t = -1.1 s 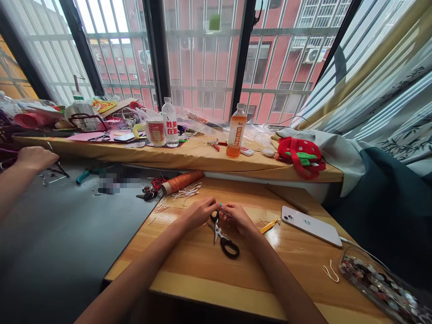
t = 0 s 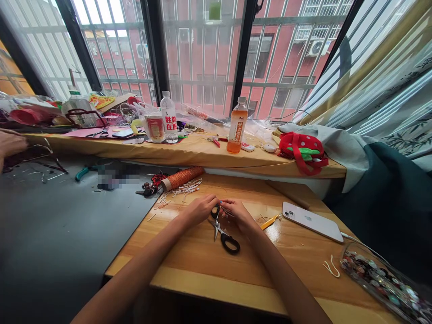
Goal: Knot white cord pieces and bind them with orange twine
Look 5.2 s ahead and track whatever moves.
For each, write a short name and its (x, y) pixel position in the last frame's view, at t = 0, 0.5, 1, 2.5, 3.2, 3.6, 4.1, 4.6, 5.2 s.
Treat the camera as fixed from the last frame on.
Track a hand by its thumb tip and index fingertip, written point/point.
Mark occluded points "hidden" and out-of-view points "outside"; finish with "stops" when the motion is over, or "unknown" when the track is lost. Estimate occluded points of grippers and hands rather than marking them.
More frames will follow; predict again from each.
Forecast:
knotted white cord: (223, 208) (223, 209) (223, 210) (221, 203) (222, 205) (225, 206) (212, 198) (215, 196) (218, 197)
strand of orange twine: hidden hidden hidden hidden hidden hidden (223, 199) (215, 190) hidden
left hand: (215, 207)/(219, 206) (216, 206)/(219, 205) (217, 206)/(219, 206) (214, 199)/(217, 197) (215, 200)/(217, 199) (213, 199)/(217, 199) (201, 195)/(209, 193) (211, 192)/(214, 190) (213, 193)/(216, 191)
right hand: (218, 203)/(219, 206) (218, 203)/(220, 210) (217, 204)/(219, 212) (220, 201)/(217, 196) (221, 200)/(220, 202) (221, 199)/(223, 203) (229, 197)/(232, 201) (219, 198)/(215, 194) (218, 198)/(216, 200)

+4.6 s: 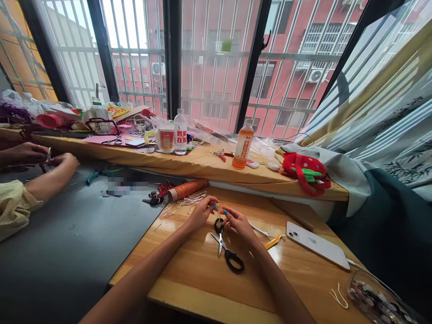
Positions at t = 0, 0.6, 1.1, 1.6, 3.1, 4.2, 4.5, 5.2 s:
knotted white cord: (220, 211) (223, 211) (225, 211) (224, 211) (225, 217) (233, 214) (233, 214) (231, 219)
left hand: (216, 207)/(219, 204) (218, 207)/(221, 205) (218, 205)/(222, 207) (222, 207)/(223, 206) (220, 220)/(222, 221) (221, 220)/(223, 224) (220, 219)/(222, 224) (217, 207)/(219, 197)
right hand: (224, 213)/(220, 208) (223, 213)/(221, 214) (225, 213)/(223, 213) (224, 212)/(222, 213) (227, 215)/(225, 220) (236, 212)/(234, 216) (237, 211)/(235, 214) (230, 209)/(228, 217)

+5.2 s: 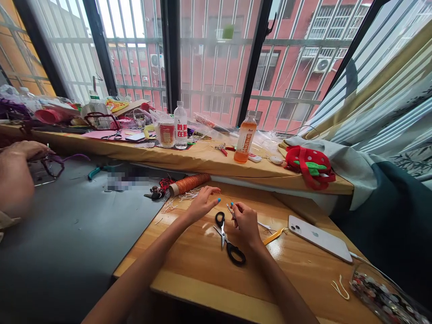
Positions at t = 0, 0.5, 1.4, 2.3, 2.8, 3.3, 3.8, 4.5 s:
knotted white cord: (234, 213) (229, 210) (229, 210) (227, 208) (224, 206) stops
left hand: (219, 201)/(221, 192) (224, 202)/(227, 204) (223, 202)/(224, 197) (226, 206)/(223, 213) (224, 203)/(224, 207) (221, 203)/(224, 204) stops
right hand: (233, 203)/(230, 211) (230, 205)/(228, 212) (230, 206)/(226, 210) (230, 203)/(226, 204) (229, 210)/(222, 207) (226, 209)/(220, 210) (229, 213)/(225, 218) (228, 210)/(223, 212)

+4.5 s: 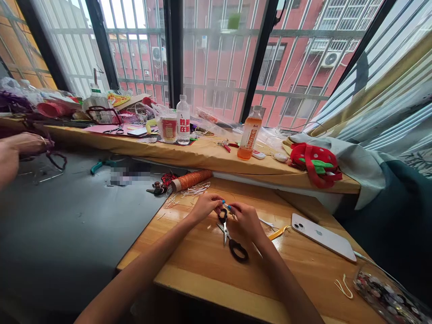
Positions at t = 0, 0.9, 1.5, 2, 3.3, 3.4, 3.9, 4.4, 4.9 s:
left hand: (223, 203)/(225, 203) (223, 201)/(224, 201) (225, 197)/(222, 202) (225, 199)/(224, 203) (219, 196)/(226, 192) (219, 199)/(221, 198) (214, 205)/(216, 205) (218, 191)/(217, 196) (228, 201)/(226, 200)
right hand: (231, 207)/(226, 209) (227, 216)/(223, 215) (227, 207)/(222, 211) (228, 209)/(224, 213) (228, 208)/(221, 207) (231, 206)/(226, 204) (234, 203)/(230, 203) (228, 209)/(228, 209) (228, 206)/(224, 204)

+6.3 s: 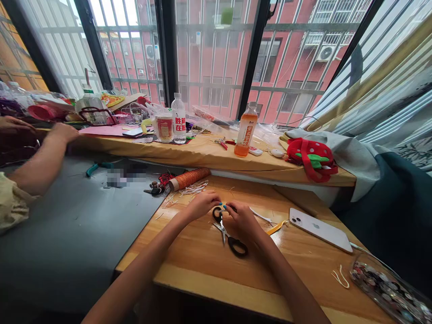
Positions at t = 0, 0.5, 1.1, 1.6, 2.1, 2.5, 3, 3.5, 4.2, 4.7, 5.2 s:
knotted white cord: (222, 205) (227, 200) (225, 200) (227, 200) (225, 204) (229, 202) (224, 205) (228, 200) (232, 205) (233, 197) (223, 202)
strand of orange twine: hidden (239, 194) (235, 195) (232, 196) (236, 191) (240, 188) (240, 188) (239, 188) (231, 202) hidden hidden
left hand: (220, 203)/(221, 205) (228, 204)/(231, 206) (224, 200)/(225, 201) (223, 199)/(224, 201) (222, 202)/(223, 204) (228, 204)/(229, 206) (220, 203)/(222, 205) (227, 204)/(231, 205) (224, 205)/(227, 209) (227, 204)/(228, 207) (218, 204)/(220, 211)
right hand: (225, 206)/(223, 212) (233, 196)/(232, 203) (227, 201)/(224, 205) (228, 198)/(228, 205) (227, 203)/(226, 209) (234, 197)/(231, 204) (228, 204)/(224, 208) (234, 195)/(231, 202) (235, 195)/(231, 205) (231, 203)/(225, 200) (230, 211)/(226, 215)

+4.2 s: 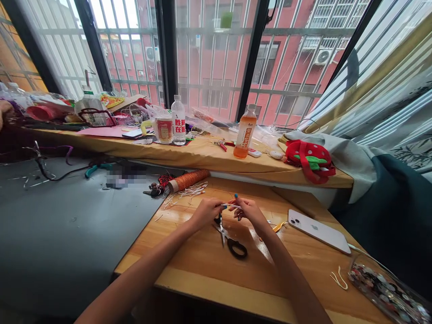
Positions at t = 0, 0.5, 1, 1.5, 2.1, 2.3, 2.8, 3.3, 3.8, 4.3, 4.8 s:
knotted white cord: (231, 206) (232, 199) (223, 203) (234, 200) (233, 221) (238, 210) (231, 201) (225, 205) (227, 199) (230, 208) (230, 207)
left hand: (223, 207)/(227, 211) (226, 206)/(228, 208) (217, 206)/(219, 212) (225, 204)/(230, 207) (222, 215)/(227, 219) (226, 208)/(230, 210) (226, 203)/(229, 205) (222, 207)/(225, 211) (227, 204)/(225, 205) (228, 205)/(227, 207) (226, 208)/(225, 211)
right hand: (234, 196)/(230, 206) (230, 204)/(224, 202) (229, 213)/(226, 216) (231, 202)/(229, 211) (235, 205)/(232, 209) (234, 205)/(231, 210) (225, 209)/(221, 213) (230, 208)/(222, 209) (230, 200)/(224, 198) (229, 208)/(223, 204) (228, 205)/(224, 203)

